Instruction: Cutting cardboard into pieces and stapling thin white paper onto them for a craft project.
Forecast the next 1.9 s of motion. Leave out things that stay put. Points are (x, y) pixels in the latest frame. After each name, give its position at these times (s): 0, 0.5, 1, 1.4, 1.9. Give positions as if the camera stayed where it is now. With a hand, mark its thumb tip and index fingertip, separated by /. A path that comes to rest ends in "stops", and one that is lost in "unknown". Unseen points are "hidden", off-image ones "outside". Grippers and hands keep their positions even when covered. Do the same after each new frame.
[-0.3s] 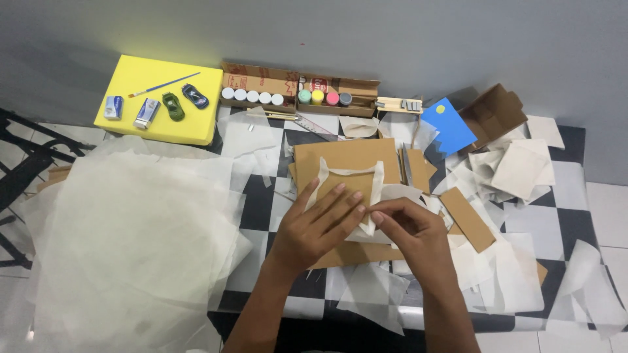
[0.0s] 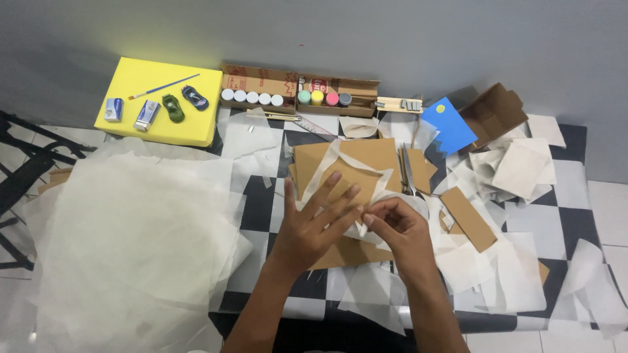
cardboard square edged with white paper: (343, 186) (356, 177) (337, 172) (326, 173) (339, 176)
left hand: (347, 212)/(362, 206) (360, 224)/(360, 213) (340, 212)/(340, 209) (332, 212)/(332, 208) (347, 219)/(348, 215)
right hand: (365, 219)/(368, 211) (367, 215)/(372, 210) (374, 222)/(379, 222) (363, 244)/(369, 225) (369, 246)/(381, 221)

